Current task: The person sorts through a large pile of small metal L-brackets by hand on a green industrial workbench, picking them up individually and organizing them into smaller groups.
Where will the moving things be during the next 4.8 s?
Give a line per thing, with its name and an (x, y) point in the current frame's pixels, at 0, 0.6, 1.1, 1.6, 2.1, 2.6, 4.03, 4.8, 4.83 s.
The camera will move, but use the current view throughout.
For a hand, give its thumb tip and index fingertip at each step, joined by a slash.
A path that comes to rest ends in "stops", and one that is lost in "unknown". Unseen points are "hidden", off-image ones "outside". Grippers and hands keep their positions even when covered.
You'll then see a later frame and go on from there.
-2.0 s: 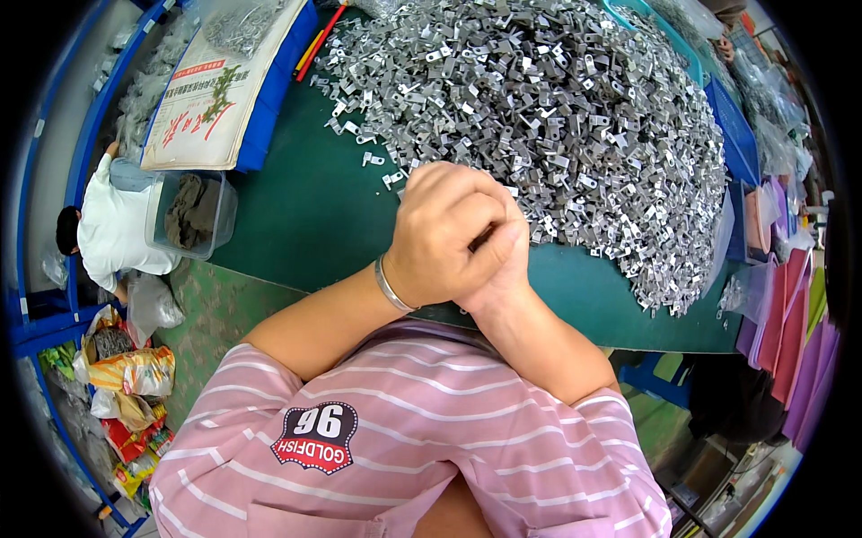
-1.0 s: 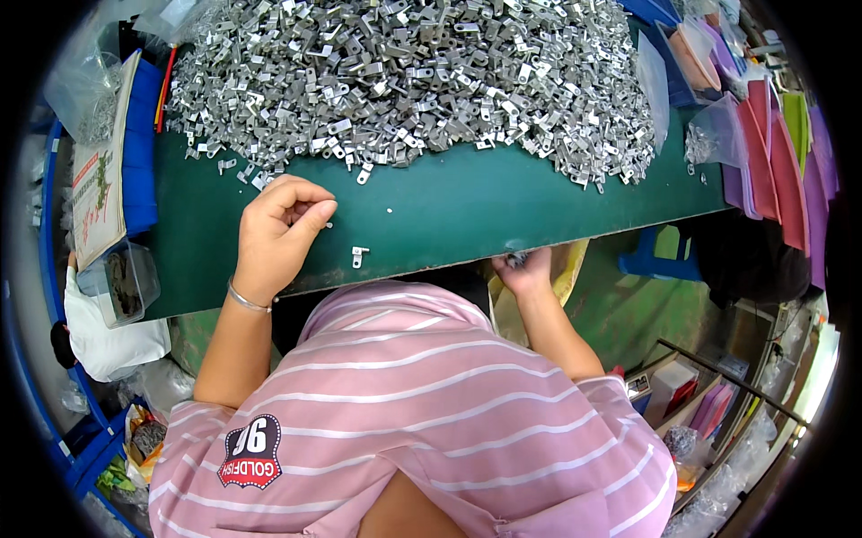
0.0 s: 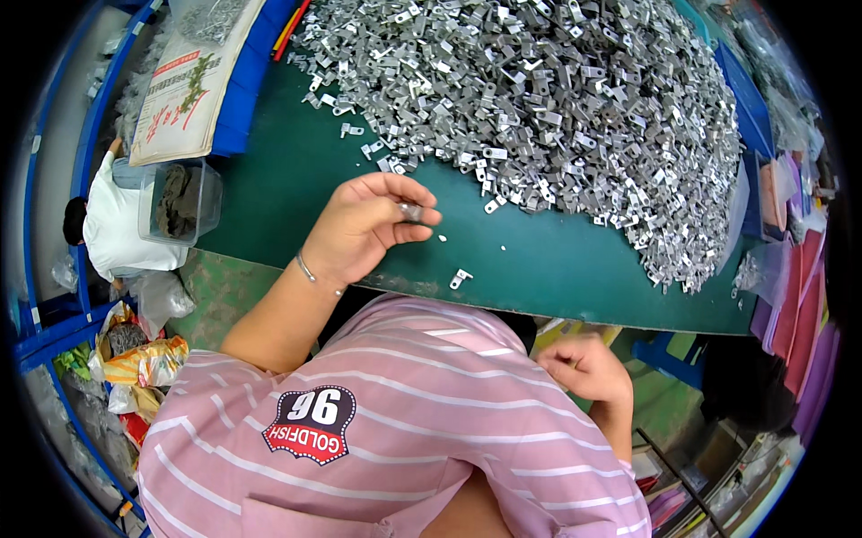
handful of metal brackets: (411, 213) (401, 192) (402, 206) (404, 221) (365, 218) (382, 189) (397, 223) (366, 167) (362, 172)
handful of metal brackets: hidden hidden (490, 216) (494, 218) (530, 260) (468, 219) (435, 241) (453, 214) (454, 214)
left hand: (404, 200)/(422, 192) (414, 190)/(412, 181) (435, 217)/(426, 199) (445, 228)/(441, 208) (394, 190)/(398, 191) (413, 194)/(417, 184) (418, 220)/(425, 221) (389, 166)/(389, 157) (389, 169)/(391, 163)
right hand: (548, 355)/(540, 356) (509, 220)/(513, 215) (500, 227)/(503, 208) (504, 228)/(514, 201) (521, 231)/(510, 227) (481, 224)/(476, 224) (447, 243)/(442, 230) (474, 205)/(454, 208) (475, 205)/(455, 208)

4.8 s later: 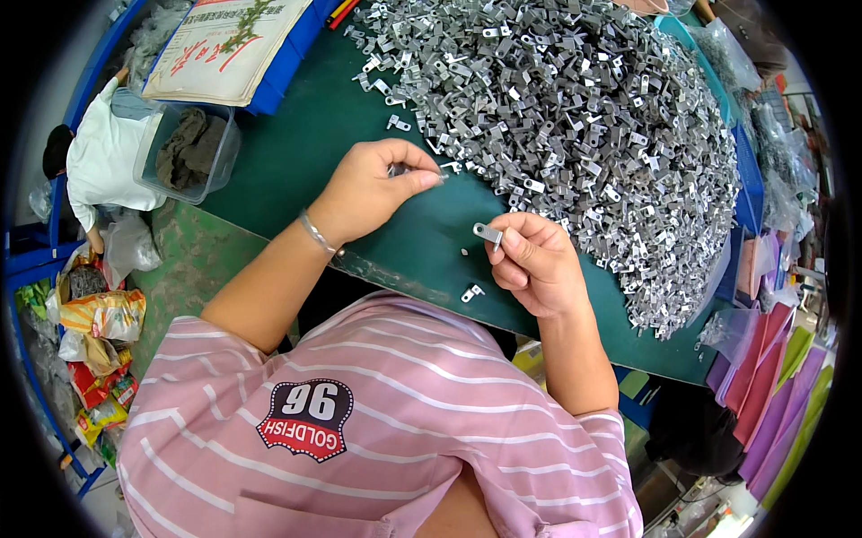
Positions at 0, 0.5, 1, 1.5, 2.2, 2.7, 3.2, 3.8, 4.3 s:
handful of metal brackets: (399, 169) (377, 209) (382, 138) (391, 237) (391, 203) (390, 179) (380, 156) (386, 162) (390, 167)
handful of metal brackets: (488, 234) (474, 213) (461, 194) (491, 223) (479, 210) (470, 200) (493, 205) (522, 210) hidden
left hand: (428, 174)/(429, 167) (396, 172)/(403, 185) (413, 140)/(409, 136) (432, 192)/(451, 204) (408, 136)/(390, 123) (431, 188)/(429, 168) (415, 152)/(408, 152) (432, 162)/(434, 147) (425, 172)/(422, 168)
right hand: (509, 230)/(489, 228) (470, 192)/(480, 193) (472, 192)/(477, 190) (507, 205)/(494, 209) (453, 141)/(469, 151) (480, 208)/(486, 202) (462, 188)/(472, 191) (502, 197)/(495, 195) (475, 180)/(475, 177)

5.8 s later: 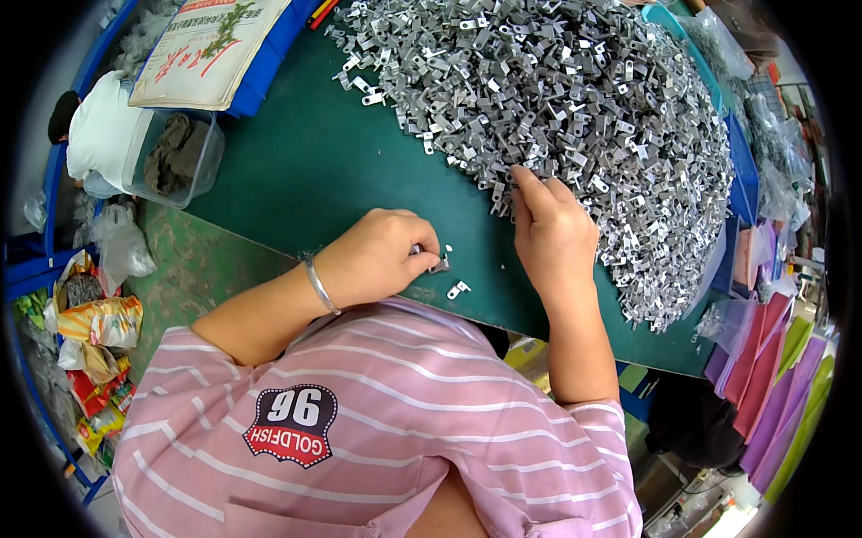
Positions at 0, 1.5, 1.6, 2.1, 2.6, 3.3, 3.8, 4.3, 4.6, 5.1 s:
handful of metal brackets: (416, 250) (444, 210) (445, 208) (449, 198) (432, 245) (442, 225) (448, 214) hidden hidden hidden
handful of metal brackets: hidden (574, 262) (554, 250) (554, 255) (562, 278) (552, 260) (546, 249) (549, 274) (559, 282) (551, 266)
left hand: (432, 259)/(429, 254) (466, 219)/(477, 200) (476, 203)/(491, 182) (487, 209)/(489, 203) (469, 212)/(488, 207) (482, 215)/(480, 205) (464, 217)/(467, 213) (456, 232)/(462, 226) (452, 223)/(457, 217) (443, 229)/(447, 221)
right hand: (524, 194)/(523, 179) (544, 244)/(537, 240) (530, 224)/(533, 215) (542, 224)/(533, 226) (572, 250)/(559, 248) (521, 224)/(533, 226) (523, 221)/(530, 227) (541, 234)/(530, 240) (563, 247)/(548, 254) (532, 228)/(524, 209)

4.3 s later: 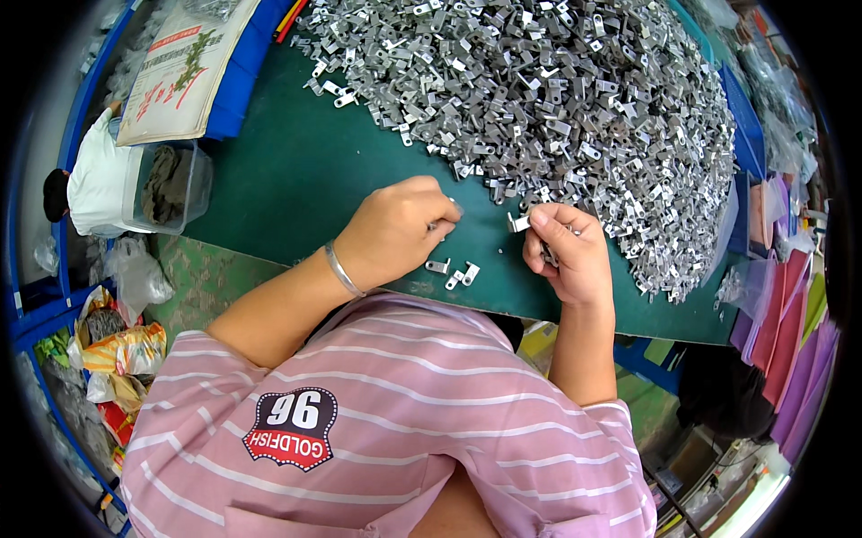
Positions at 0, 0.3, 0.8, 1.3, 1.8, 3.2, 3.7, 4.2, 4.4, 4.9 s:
handful of metal brackets: hidden hidden hidden (421, 209) (403, 228) (433, 203) (410, 217) (423, 190) (504, 239) (603, 310)
handful of metal brackets: (550, 253) (559, 261) (550, 245) (540, 230) (555, 250) (573, 242) (539, 244) (495, 246) (532, 267) (603, 310)
left hand: (447, 221)/(452, 214) (442, 212)/(447, 205) (434, 219)/(436, 211) (449, 223)/(444, 213) (423, 187)/(438, 204) (472, 212)/(470, 209) (414, 183)/(434, 199) (399, 122)/(444, 158) (533, 223)/(523, 212) (454, 173)/(447, 183)
right hand: (535, 212)/(526, 220) (559, 223)/(544, 233) (526, 207)/(515, 188) (507, 219)/(515, 202) (552, 235)/(542, 226) (545, 231)/(541, 230) (497, 205)/(510, 203) (501, 220)/(477, 216) (508, 182)/(472, 173) (626, 290)/(616, 282)

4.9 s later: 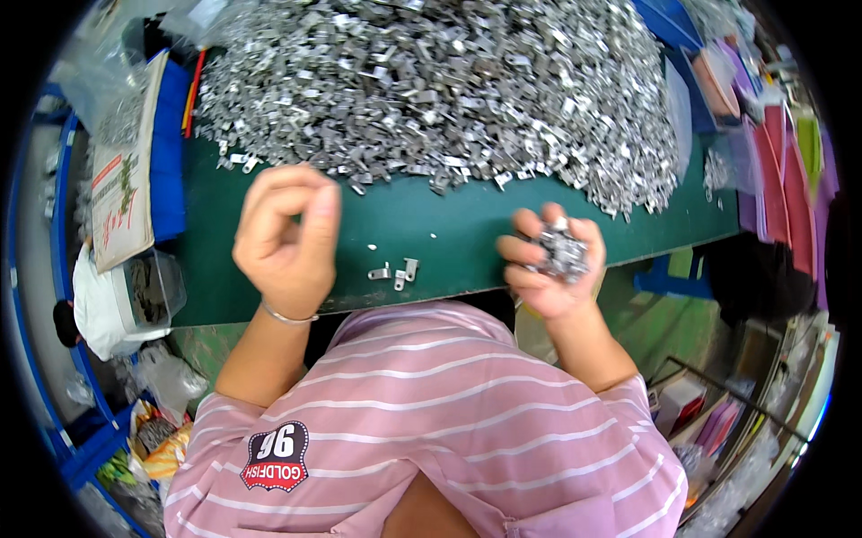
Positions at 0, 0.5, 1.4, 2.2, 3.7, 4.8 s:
handful of metal brackets: (560, 252) (529, 267) hidden hidden hidden hidden
handful of metal brackets: (560, 252) (529, 267) hidden hidden hidden hidden
small bunch of metal brackets: hidden hidden (270, 186) hidden (355, 227) (355, 248)
small bunch of metal brackets: hidden hidden hidden (536, 248) (424, 211) (469, 236)
left hand: (328, 190)/(326, 201) (273, 196)/(284, 211) (278, 186)/(267, 178) (262, 177)/(249, 151) (355, 236)/(352, 219) (335, 245)/(348, 237)
right hand: (580, 221)/(560, 217) (543, 240)/(528, 230) (508, 296)/(509, 293) (535, 260)/(531, 249) (429, 213)/(427, 203) (482, 225)/(476, 220)

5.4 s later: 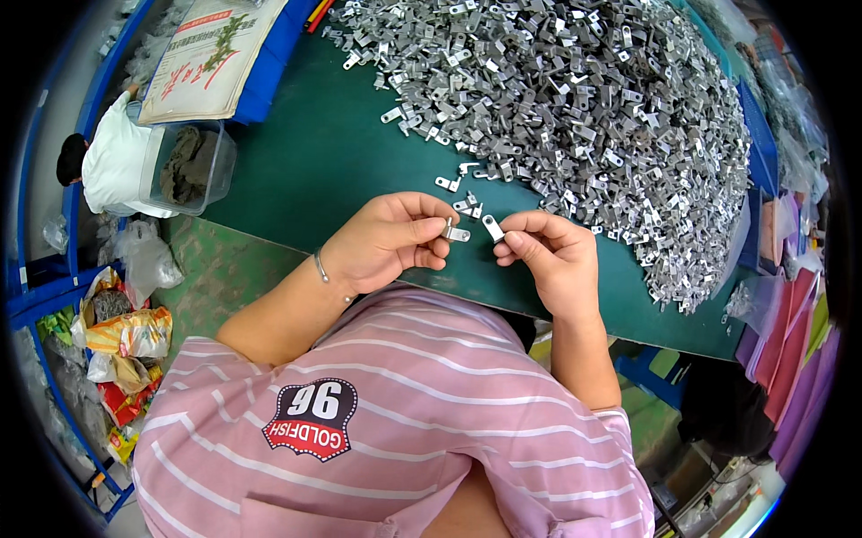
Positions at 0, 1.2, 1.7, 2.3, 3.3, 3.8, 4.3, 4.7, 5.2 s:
small bunch of metal brackets: (457, 233) (452, 195) (461, 219) (442, 184) (422, 221) (445, 231) (452, 169) (432, 189) (429, 200)
small bunch of metal brackets: (493, 227) (471, 201) (497, 227) hidden (496, 234) (498, 224) (499, 215) (500, 208) (576, 238)
left hand: (437, 219)/(451, 220) (444, 196)/(443, 195) (443, 216)/(447, 217) (447, 192)/(456, 175) (435, 189)/(447, 208) (471, 236)/(476, 243) (462, 174)/(456, 159) (462, 202)/(465, 188) (467, 216)/(468, 204)
right hand: (509, 233)/(502, 226) (491, 222)/(479, 206) (514, 232)/(501, 216) (512, 182)/(524, 179) (508, 242)/(511, 241) (503, 255)/(497, 245) (517, 208)/(522, 199) (512, 216)/(512, 214) (577, 224)/(564, 229)

